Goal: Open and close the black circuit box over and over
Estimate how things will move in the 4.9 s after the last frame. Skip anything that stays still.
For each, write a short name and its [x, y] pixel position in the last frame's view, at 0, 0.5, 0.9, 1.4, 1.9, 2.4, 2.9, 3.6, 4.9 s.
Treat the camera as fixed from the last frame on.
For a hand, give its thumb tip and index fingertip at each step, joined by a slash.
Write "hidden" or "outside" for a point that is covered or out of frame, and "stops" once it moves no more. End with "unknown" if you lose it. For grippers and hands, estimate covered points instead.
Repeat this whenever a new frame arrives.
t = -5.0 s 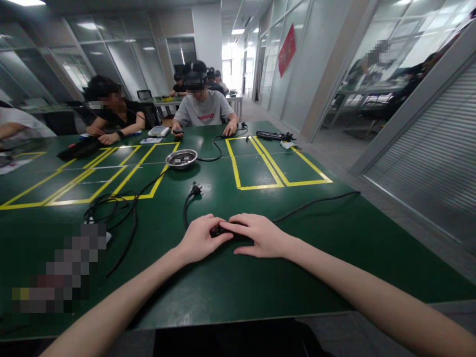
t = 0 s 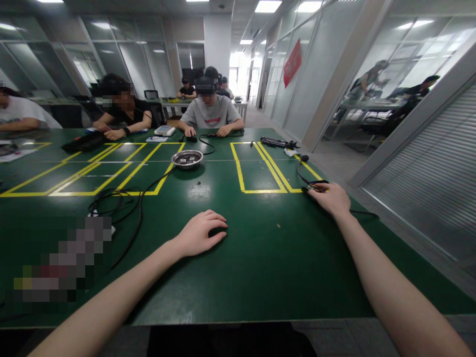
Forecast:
circuit board with black power cord: [316, 187] [301, 192] [288, 196] [231, 258] [237, 244] [239, 240] [232, 237] [232, 235] [228, 251]
black circuit box lid: [318, 183] [302, 185] [289, 186] [274, 195] [255, 205] [230, 219] stops
black circuit box base: hidden hidden [286, 200] [230, 262] [228, 244] stops
left hand: [225, 233]/[228, 231] [225, 234]/[227, 231] [225, 233]/[228, 230] [239, 279]/[230, 248] [235, 259]/[238, 228] [239, 266]/[241, 228] [236, 249]/[235, 230] [235, 243]/[230, 227] [217, 236]/[203, 252]

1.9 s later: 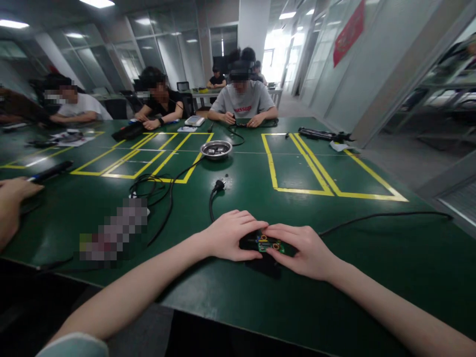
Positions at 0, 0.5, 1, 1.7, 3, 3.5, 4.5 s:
circuit board with black power cord: [266, 244] [267, 240] [260, 236] [260, 233] [255, 249] [253, 244] [252, 235]
black circuit box lid: [289, 204] [260, 216] stops
left hand: [262, 259]/[268, 227] [266, 267]/[271, 227] [263, 248]/[263, 228] [263, 243]/[258, 225] [243, 231]/[227, 245] [239, 225]/[226, 240] [241, 217]/[226, 228]
right hand: [270, 246]/[261, 238] [268, 242]/[262, 237] [273, 241]/[258, 235] [276, 234]/[274, 238] [272, 249]/[273, 254] [278, 233]/[285, 248] [271, 227]/[282, 241]

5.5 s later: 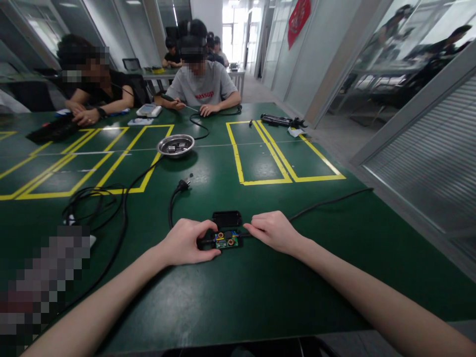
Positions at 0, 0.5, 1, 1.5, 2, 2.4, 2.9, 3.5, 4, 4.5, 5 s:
black circuit box lid: [227, 218] [227, 218] [227, 218] [227, 218] [226, 224] [227, 227] [227, 233] [228, 235] [228, 236] stops
left hand: [216, 250]/[215, 236] [212, 225]/[200, 238] [213, 224]/[199, 237] [224, 249]/[217, 210] [223, 250]/[222, 218] [223, 250]/[219, 226] [223, 250]/[216, 233] [224, 244]/[219, 231] [225, 245]/[227, 230] stops
right hand: [243, 225]/[256, 236] [242, 225]/[250, 234] [238, 225]/[248, 233] [238, 221]/[233, 207] [239, 224]/[233, 217] [239, 231]/[235, 227] [240, 243]/[239, 238] [238, 244]/[229, 233] [233, 247]/[227, 234] [233, 247]/[228, 236] [235, 242]/[228, 234]

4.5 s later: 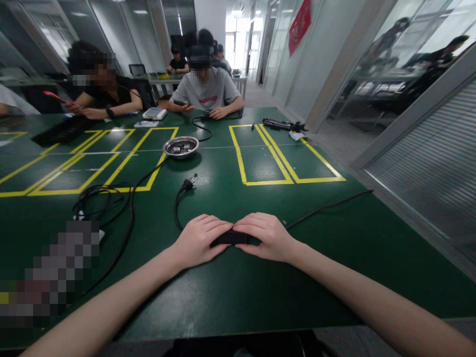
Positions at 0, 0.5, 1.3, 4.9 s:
circuit board with black power cord: [233, 238] [233, 239] [234, 236] [321, 172]
black circuit box lid: [233, 236] [233, 237] [234, 234] [321, 169]
black circuit box base: [233, 242] [233, 243] [234, 241] [321, 175]
right hand: [237, 244]/[232, 233] [239, 240]/[232, 232] [239, 245]/[228, 226] [318, 171]/[324, 174]

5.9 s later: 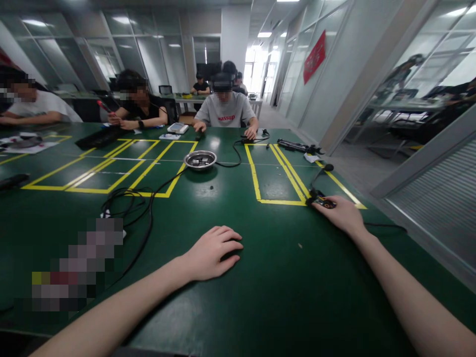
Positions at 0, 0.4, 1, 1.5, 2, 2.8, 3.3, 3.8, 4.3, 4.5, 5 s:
circuit board with black power cord: [324, 202] [247, 249] [246, 242] [246, 243] [245, 239] [242, 232] [247, 240] [246, 250] [244, 252] [243, 252] [245, 256]
black circuit box base: [323, 206] [302, 220] [248, 256] stops
left hand: [238, 256]/[243, 251] [243, 262]/[243, 244] [238, 256]/[244, 233] [236, 249]/[242, 237] [233, 236]/[235, 238] [230, 227]/[226, 234] [226, 226]/[210, 243] [227, 234]/[213, 250] [228, 235]/[214, 251] [228, 236]/[215, 251] [229, 242]/[217, 256]
right hand: [311, 201]/[318, 202] [241, 260]/[236, 249] [250, 243]/[243, 238] [244, 252]/[238, 235] [241, 245]/[246, 237] [259, 222]/[262, 231] [281, 224]/[289, 242] [276, 230]/[286, 248] [275, 232]/[285, 248] [270, 237]/[284, 254] [261, 250]/[264, 261]

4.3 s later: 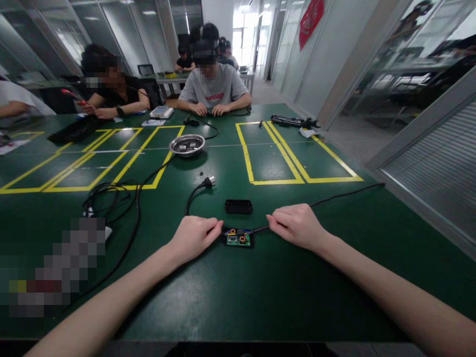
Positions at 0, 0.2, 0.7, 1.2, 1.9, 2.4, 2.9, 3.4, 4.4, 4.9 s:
black circuit box lid: [239, 206] [239, 206] [239, 206] [239, 206] [239, 206] [236, 209] [237, 225] [238, 233] [239, 237] [241, 242]
left hand: [220, 223]/[208, 240] [220, 223]/[208, 240] [223, 229]/[211, 244] [225, 233]/[213, 248] [220, 219]/[214, 229] [226, 222]/[231, 209] [231, 244]/[230, 219] [232, 245]/[235, 227] [232, 244]/[232, 235] [237, 247]/[235, 238]
right hand: [268, 216]/[279, 230] [264, 220]/[278, 235] [255, 235]/[259, 244] [255, 236]/[256, 243] [254, 225]/[261, 232] [253, 221]/[241, 211] [254, 224]/[241, 214] [254, 236]/[244, 234] [253, 244]/[244, 234] [249, 249]/[239, 234]

